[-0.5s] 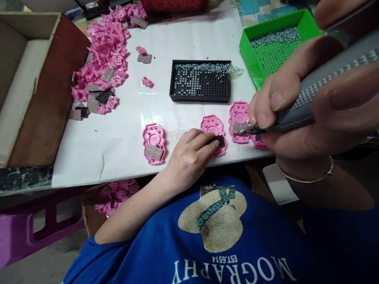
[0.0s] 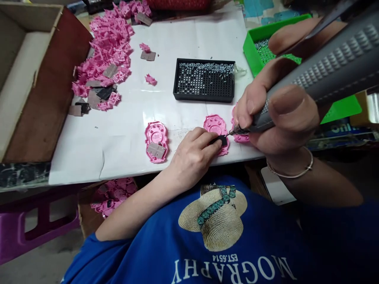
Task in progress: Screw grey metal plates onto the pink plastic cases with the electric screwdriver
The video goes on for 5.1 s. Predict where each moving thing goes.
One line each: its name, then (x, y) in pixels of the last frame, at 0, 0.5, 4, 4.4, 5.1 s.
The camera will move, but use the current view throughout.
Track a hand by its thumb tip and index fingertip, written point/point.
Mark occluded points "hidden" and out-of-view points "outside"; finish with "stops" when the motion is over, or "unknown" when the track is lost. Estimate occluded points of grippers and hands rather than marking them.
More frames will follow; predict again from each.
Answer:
small black plate: (221, 141) (221, 142) (234, 163) (227, 148) (225, 140)
right hand: (248, 93)/(273, 75) (232, 111)/(239, 115) unknown

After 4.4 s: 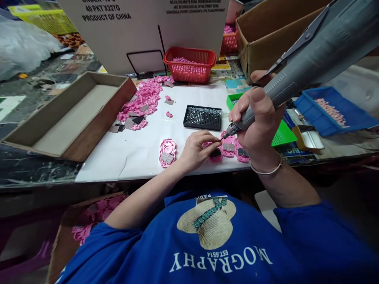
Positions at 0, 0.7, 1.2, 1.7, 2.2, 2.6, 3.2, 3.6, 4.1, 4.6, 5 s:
grey electric screwdriver: (305, 63) (259, 100) (253, 104) (257, 102) (280, 98) (299, 93) stops
small black plate: (215, 153) (215, 152) (215, 151) (216, 151) (214, 148) (208, 142) (210, 140) (211, 139) (217, 141) (213, 150) (212, 150)
left hand: (221, 143)/(221, 144) (217, 159)/(217, 159) (218, 159)/(218, 159) (217, 159)/(218, 159) (215, 155)/(215, 155) (205, 143)/(202, 144) (214, 149)/(211, 149) (214, 147)/(211, 149) (212, 142)/(208, 144) (207, 150)/(206, 152) (213, 156)/(213, 158)
right hand: (252, 90)/(251, 87) (229, 118)/(234, 106) (226, 118)/(232, 109) (227, 115)/(233, 105) (253, 105)/(259, 92) (240, 149)/(262, 121) (212, 139)/(211, 133) (213, 143)/(209, 138) (224, 141)/(219, 141) (221, 154)/(218, 157) (229, 157)/(223, 156)

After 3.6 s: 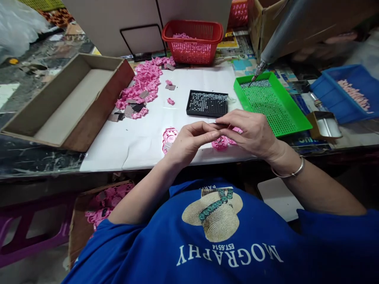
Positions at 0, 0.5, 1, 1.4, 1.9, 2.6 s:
grey electric screwdriver: (283, 30) (283, 30) (283, 30) (283, 30) (283, 30) outside
small black plate: (219, 125) (226, 127) (219, 139) stops
left hand: (222, 135)/(218, 137) (219, 130)/(215, 132) (212, 138)/(212, 141) (219, 145)/(219, 148) stops
right hand: (219, 131)/(215, 126) (232, 129)/(227, 128) (227, 144)/(224, 146) (236, 146)/(230, 145) (342, 50)/(377, 3) (293, 50)/(291, 38)

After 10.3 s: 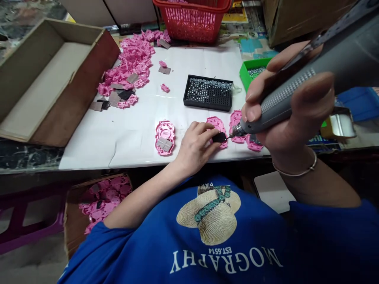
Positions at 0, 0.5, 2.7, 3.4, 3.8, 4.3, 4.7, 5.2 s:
grey electric screwdriver: (308, 79) (285, 87) hidden outside outside outside outside (271, 88)
left hand: (222, 144)/(223, 132) (221, 142)/(221, 137) (219, 142)/(222, 139) (223, 142)/(227, 139) (222, 143)/(228, 139) (222, 143)/(227, 138) (220, 144)/(224, 116) (221, 144)/(220, 109)
right hand: (311, 71)/(276, 70) (271, 91)/(253, 83) unknown

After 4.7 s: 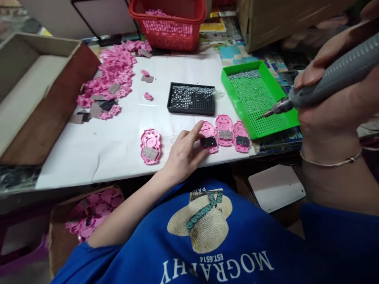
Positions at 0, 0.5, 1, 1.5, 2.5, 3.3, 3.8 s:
grey electric screwdriver: (345, 60) (228, 100) (229, 105) (228, 108) outside outside hidden
left hand: (206, 149)/(205, 121) (206, 149)/(201, 115) (206, 149)/(201, 116) (206, 149)/(203, 117) (210, 149)/(209, 141) stops

